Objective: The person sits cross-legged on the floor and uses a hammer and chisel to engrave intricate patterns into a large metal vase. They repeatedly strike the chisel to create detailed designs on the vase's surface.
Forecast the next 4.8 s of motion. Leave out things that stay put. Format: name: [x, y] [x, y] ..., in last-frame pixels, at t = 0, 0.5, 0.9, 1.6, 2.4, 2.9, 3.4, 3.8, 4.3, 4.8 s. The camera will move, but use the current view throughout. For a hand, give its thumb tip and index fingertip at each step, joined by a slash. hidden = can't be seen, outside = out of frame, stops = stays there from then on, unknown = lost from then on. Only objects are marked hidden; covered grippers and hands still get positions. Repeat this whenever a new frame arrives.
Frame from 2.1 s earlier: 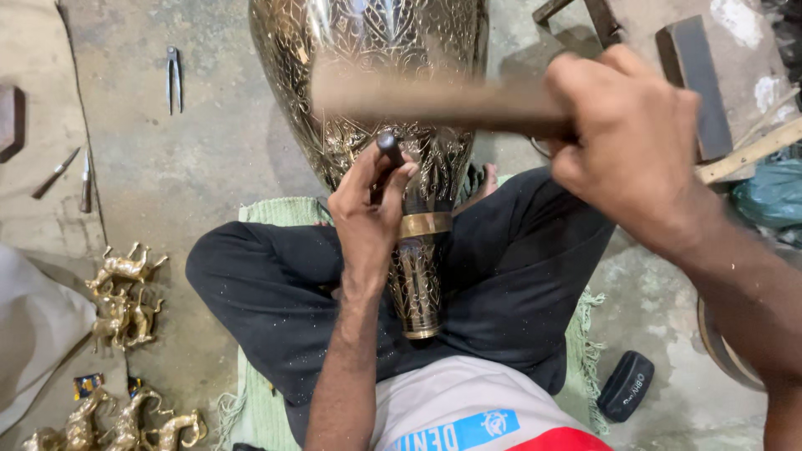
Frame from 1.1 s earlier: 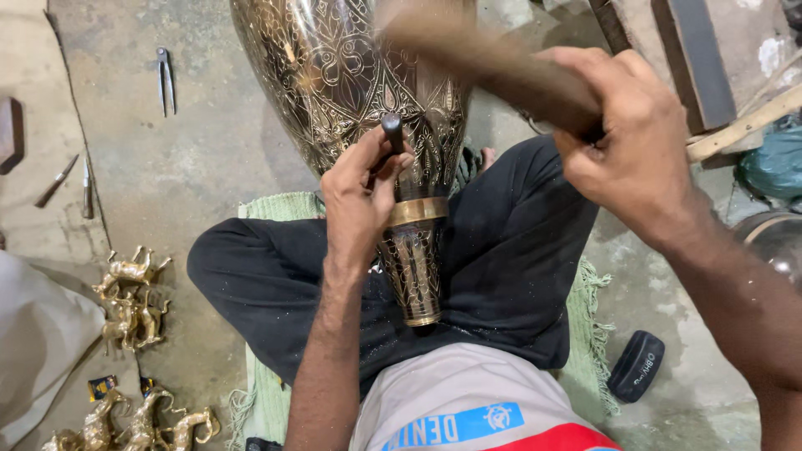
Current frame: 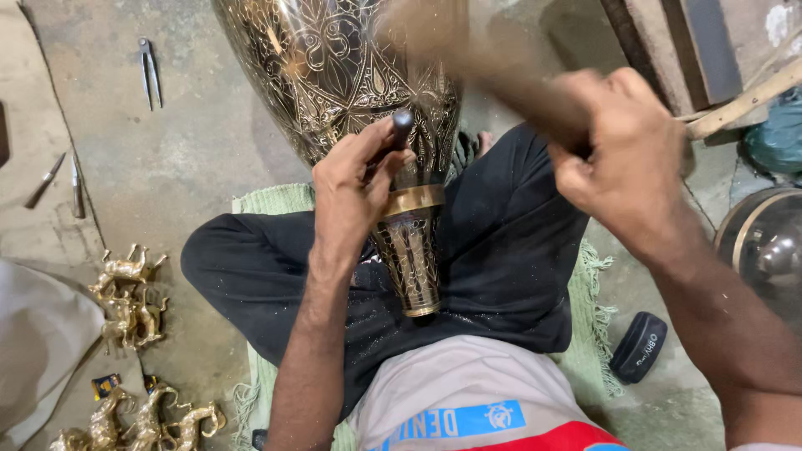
wooden mallet stick: [499, 78] [485, 123] [498, 134] [525, 145] [647, 179] [599, 98] [435, 71] [390, 68] [363, 51] [364, 80]
dark metal chisel: [397, 133] [406, 143] [410, 150] [424, 151] [317, 109] [344, 117] [352, 109] [354, 115] [351, 117] [350, 123]
left hand: [402, 156]/[395, 123] [406, 159]/[408, 125] [410, 166]/[415, 127] [408, 174]/[421, 137] [335, 140]/[312, 97] [352, 139]/[330, 92] [349, 146]/[333, 92] [356, 145]/[340, 95] [355, 147]/[341, 105] [353, 150]/[340, 105]
right hand: [565, 142]/[548, 84] [570, 163]/[548, 110] [572, 172]/[562, 127] [564, 188]/[570, 164] [568, 228]/[607, 186] [549, 207]/[581, 157] [525, 142]/[481, 48] [478, 114]/[418, 26] [429, 117]/[373, 31] [451, 103]/[385, 36]

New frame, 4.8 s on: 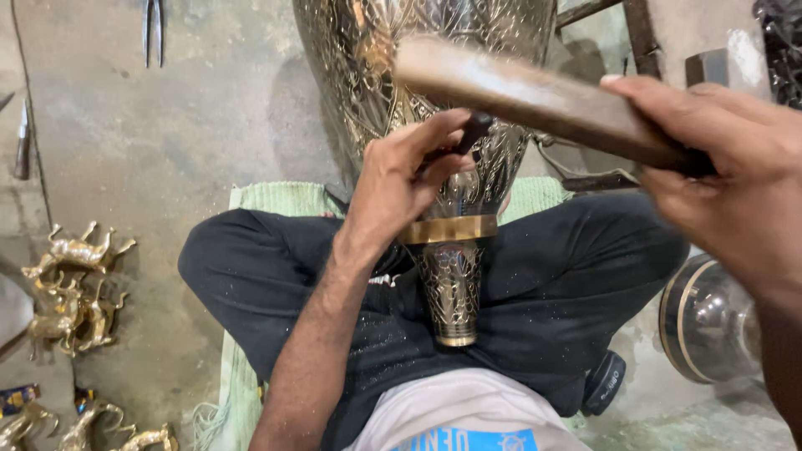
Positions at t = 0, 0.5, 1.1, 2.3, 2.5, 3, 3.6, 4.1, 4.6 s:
wooden mallet stick: [551, 105] [591, 71] [589, 63] [525, 107] [519, 118] [498, 84] [489, 119] [492, 142] [478, 160]
dark metal chisel: [470, 134] [465, 135] [460, 141] [448, 147] [443, 148] [430, 153] [426, 160] [415, 179] [409, 196]
left hand: [459, 160]/[471, 115] [450, 161]/[462, 117] [456, 167]/[457, 118] [452, 168]/[445, 128] [449, 166]/[443, 136] [442, 169]/[436, 144] [441, 171]/[428, 147] [436, 175]/[422, 156] [434, 176]/[423, 162]
right hand: [642, 150]/[616, 76] [626, 160]/[628, 79] [629, 152]/[625, 70] [624, 146]/[595, 71] [621, 158]/[590, 79] [610, 149]/[574, 70] [612, 156]/[560, 82] [613, 164]/[560, 100] [595, 161]/[553, 101]

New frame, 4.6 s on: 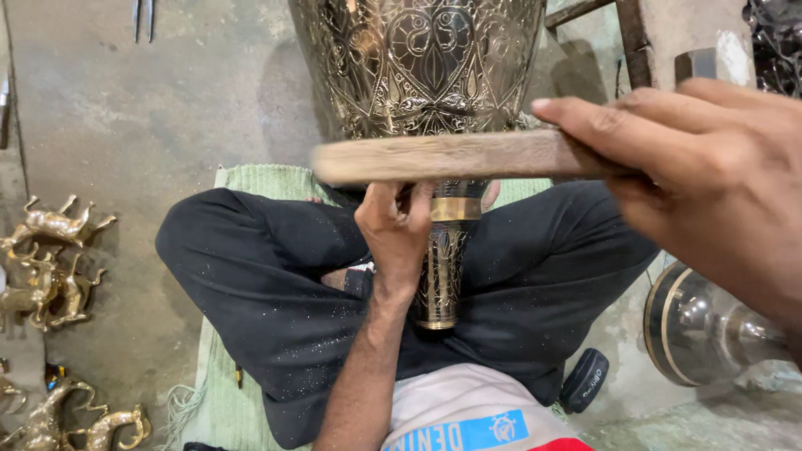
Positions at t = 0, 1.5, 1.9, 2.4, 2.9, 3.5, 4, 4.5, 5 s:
wooden mallet stick: [476, 157] [564, 32] [502, 75] [484, 31] [496, 77] [513, 90] [519, 85] [520, 93] [513, 106]
dark metal chisel: [406, 192] [405, 121] [411, 129] [403, 122] [417, 130] [424, 135] [421, 141] [430, 133] [432, 144]
left hand: [431, 172]/[421, 158] [420, 136]/[390, 95] [427, 137]/[402, 108] [423, 137]/[398, 100] [424, 137]/[416, 122] [430, 146]/[415, 130] [433, 146]/[426, 129] [445, 147]/[429, 121] [446, 147]/[434, 111]
right hand: [592, 161]/[552, 100] [651, 101]/[675, 24] [649, 70]/[636, 37] [654, 85]/[622, 37] [649, 80]/[628, 34] [651, 93]/[650, 66] [659, 99]/[660, 68] [653, 117]/[657, 81] [647, 125]/[649, 86]

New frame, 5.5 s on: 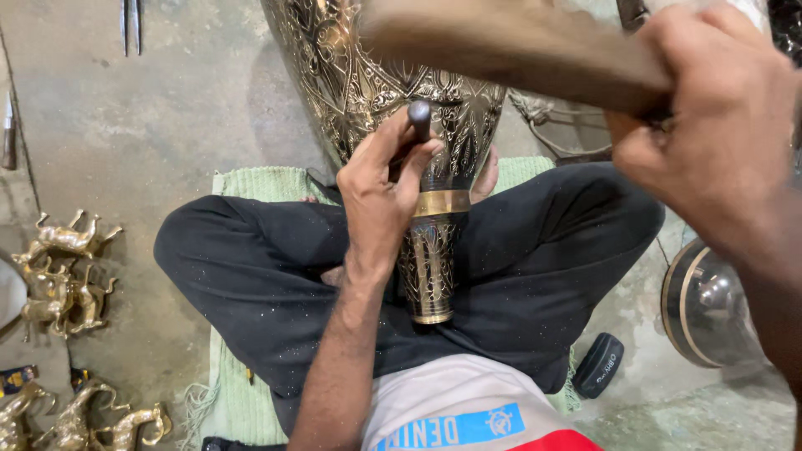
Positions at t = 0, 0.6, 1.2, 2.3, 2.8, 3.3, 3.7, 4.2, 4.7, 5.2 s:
wooden mallet stick: [516, 50] [569, 72] [562, 108] [607, 132] [555, 148] [639, 157] [628, 174] [626, 178] [688, 203] [649, 104]
dark metal chisel: [420, 124] [429, 126] [445, 132] [456, 142] [458, 146] [465, 151] [473, 160] [336, 74] [385, 52] [480, 59]
left hand: [431, 146]/[414, 108] [438, 150]/[429, 106] [439, 155]/[441, 114] [445, 165]/[455, 126] [445, 166]/[457, 127] [445, 170]/[463, 135] [439, 178]/[473, 143] [367, 110]/[369, 86] [414, 82]/[387, 30] [478, 73]/[480, 27]
right hand: [638, 106]/[643, 71] [633, 133]/[649, 110] [638, 164]/[620, 102] [618, 191]/[631, 152] [619, 206]/[617, 148] [605, 197]/[624, 171] [607, 208]/[629, 190] [601, 226]/[621, 218] [576, 217]/[596, 209] [593, 183]/[598, 160]

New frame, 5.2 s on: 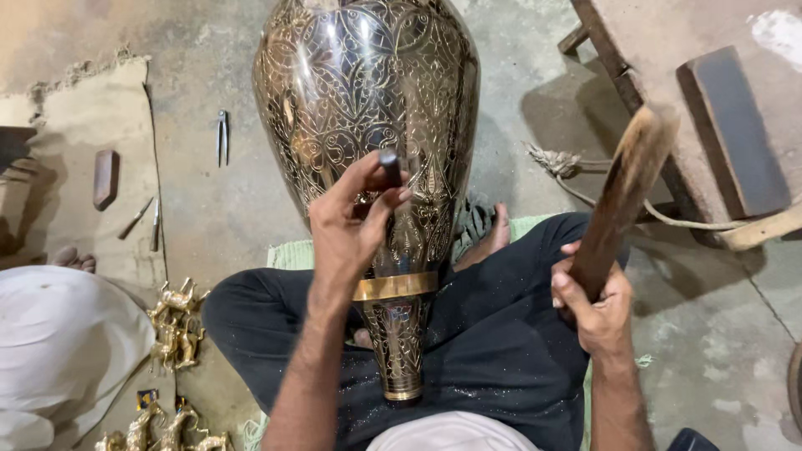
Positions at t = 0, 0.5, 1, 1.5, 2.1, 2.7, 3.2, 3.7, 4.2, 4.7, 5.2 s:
wooden mallet stick: [620, 200] [578, 206] [575, 173] [582, 136] [592, 147] [595, 158] [523, 175] [594, 156] [528, 177] [588, 164] [552, 192]
dark metal chisel: [391, 173] [437, 172] [439, 180] [442, 183] [437, 182] [435, 186] [440, 183] [437, 191] [439, 192] [427, 195] [421, 194]
left hand: [393, 182]/[386, 150] [429, 197]/[443, 153] [428, 203]/[442, 157] [424, 200]/[445, 160] [426, 200]/[436, 161] [422, 203]/[436, 164] [423, 203]/[438, 166] [422, 208]/[435, 171] [417, 209]/[432, 175] [414, 212]/[425, 176] [410, 212]/[420, 177]
right hand: [560, 278]/[570, 255] [552, 282]/[560, 260] [556, 248]/[576, 224] [548, 218]/[566, 196] [545, 219]/[561, 204] [535, 208]/[552, 204] [546, 213]/[549, 204] [536, 233]/[539, 205] [553, 222]/[557, 206] [526, 209]/[544, 201] [544, 231]/[536, 216]

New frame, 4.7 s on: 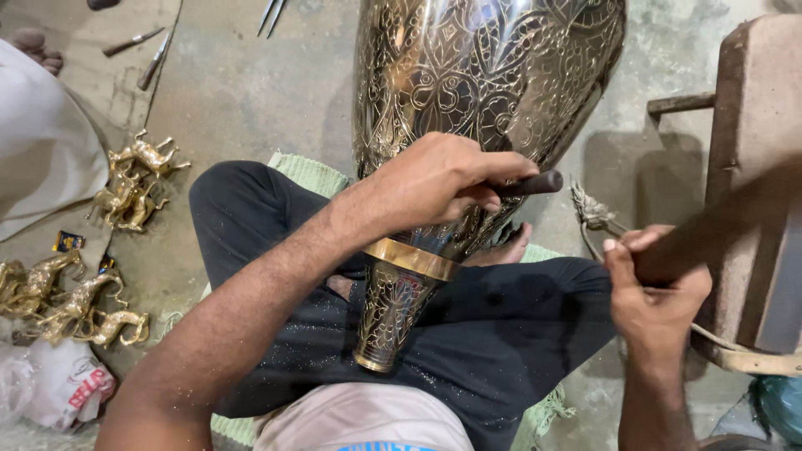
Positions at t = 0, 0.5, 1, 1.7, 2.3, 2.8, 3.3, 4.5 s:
wooden mallet stick: [724, 223] [647, 230] [645, 193] [715, 207] [690, 200] [645, 223] [580, 185] [714, 186]
dark metal chisel: [525, 185] [519, 182] [515, 185] [508, 194] [500, 193] [500, 192] [496, 190] [488, 189]
left hand: [498, 197]/[535, 164] [496, 196]/[528, 164] [486, 198]/[517, 169] [484, 204]/[516, 172] [481, 207]/[507, 174] [476, 205]/[504, 173] [472, 203]/[499, 174] [475, 206]/[496, 170]
right hand: [621, 240]/[645, 240] [616, 265]/[618, 248] [622, 240]/[641, 242] [606, 242]/[630, 242] [610, 227]/[627, 211] [602, 247]/[618, 245] [620, 254]/[633, 223] [616, 240]/[640, 234]

